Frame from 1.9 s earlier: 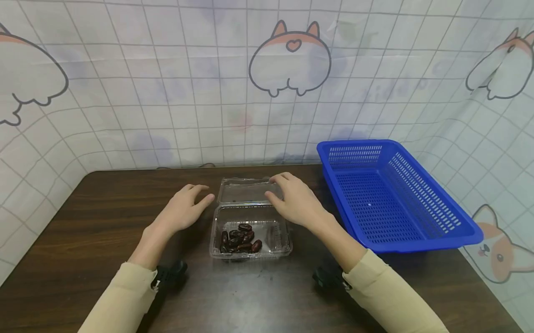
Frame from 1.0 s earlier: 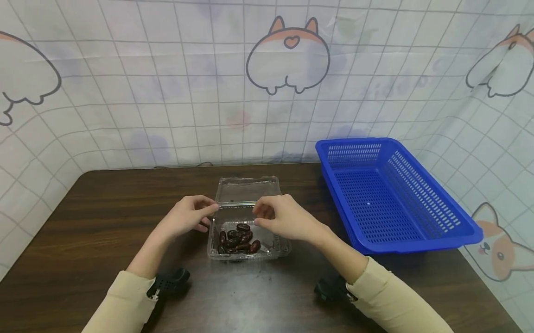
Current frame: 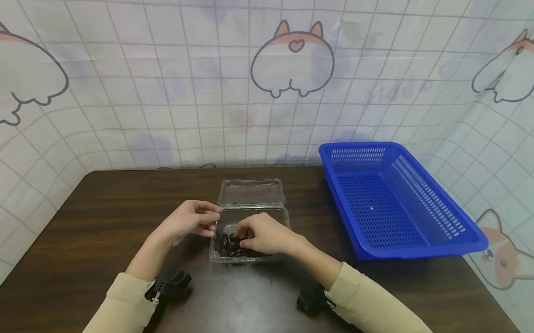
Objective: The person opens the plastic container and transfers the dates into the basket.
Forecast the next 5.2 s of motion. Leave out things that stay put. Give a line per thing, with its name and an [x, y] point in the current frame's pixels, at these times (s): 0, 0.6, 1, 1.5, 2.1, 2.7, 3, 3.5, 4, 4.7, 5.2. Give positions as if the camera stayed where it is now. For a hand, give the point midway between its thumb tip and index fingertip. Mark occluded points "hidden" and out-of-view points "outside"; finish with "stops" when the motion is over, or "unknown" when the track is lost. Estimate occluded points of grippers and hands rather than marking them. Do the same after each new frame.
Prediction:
dark brown date: [236, 243] [235, 245] [235, 243] [242, 235] [250, 224] [260, 215] [273, 210] [309, 194] [345, 190] [363, 193] hidden
right hand: [238, 239] [237, 244] [237, 241] [243, 232] [254, 221] [265, 213] [276, 208] [311, 194] [346, 190] [362, 191] [366, 198]

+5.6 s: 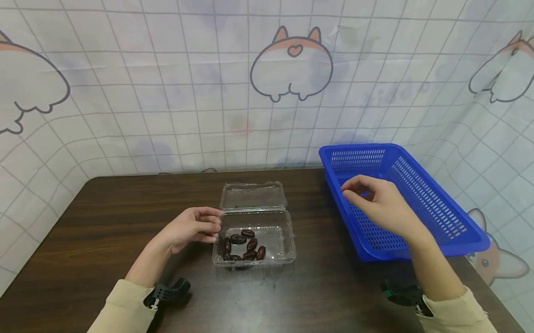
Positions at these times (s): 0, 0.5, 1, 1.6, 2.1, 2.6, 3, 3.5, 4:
dark brown date: [248, 233] [248, 233] [248, 233] [249, 231] [250, 229] [250, 230] [248, 232] [249, 227] [250, 219]
right hand: [338, 193] [274, 223] [249, 229] [248, 230] [249, 230] [249, 228] [249, 230] [250, 225] [252, 218]

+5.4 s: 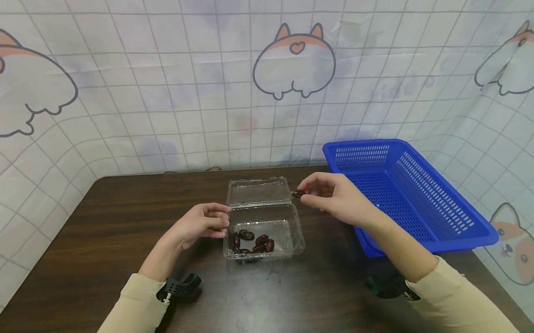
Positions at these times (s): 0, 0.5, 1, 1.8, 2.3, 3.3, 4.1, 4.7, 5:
dark brown date: [298, 193] [310, 189] [321, 184] [342, 175] [353, 176] [374, 197] hidden hidden hidden
right hand: [298, 194] [310, 190] [322, 186] [341, 177] [352, 178] [370, 196] [372, 200] [363, 199] [355, 197]

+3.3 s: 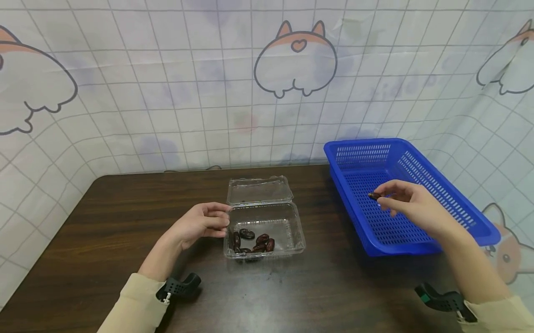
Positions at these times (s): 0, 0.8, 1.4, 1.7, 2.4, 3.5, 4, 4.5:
right hand: [371, 196] [373, 200] [364, 198] [357, 197] [335, 193] [309, 196] [301, 201] [295, 203]

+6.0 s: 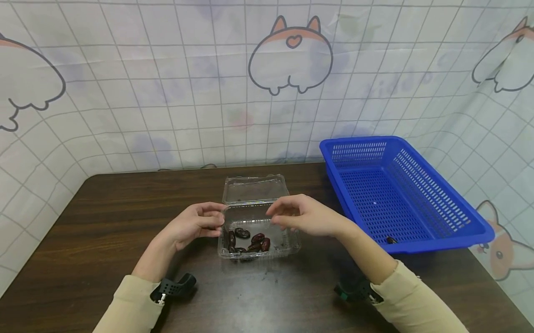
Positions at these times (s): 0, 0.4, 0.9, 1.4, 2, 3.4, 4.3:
right hand: [269, 216] [268, 217] [265, 219] [262, 220] [259, 222] [250, 229] [243, 229]

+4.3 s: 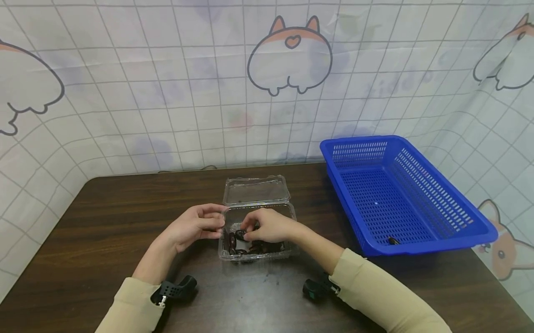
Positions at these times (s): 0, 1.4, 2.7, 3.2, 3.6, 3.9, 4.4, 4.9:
dark brown date: [241, 235] [240, 237] [238, 239] [242, 238] [246, 237] [249, 233] [255, 229] [263, 226]
right hand: [243, 231] [243, 234] [241, 235] [243, 235] [247, 234] [250, 231] [255, 226] [264, 224]

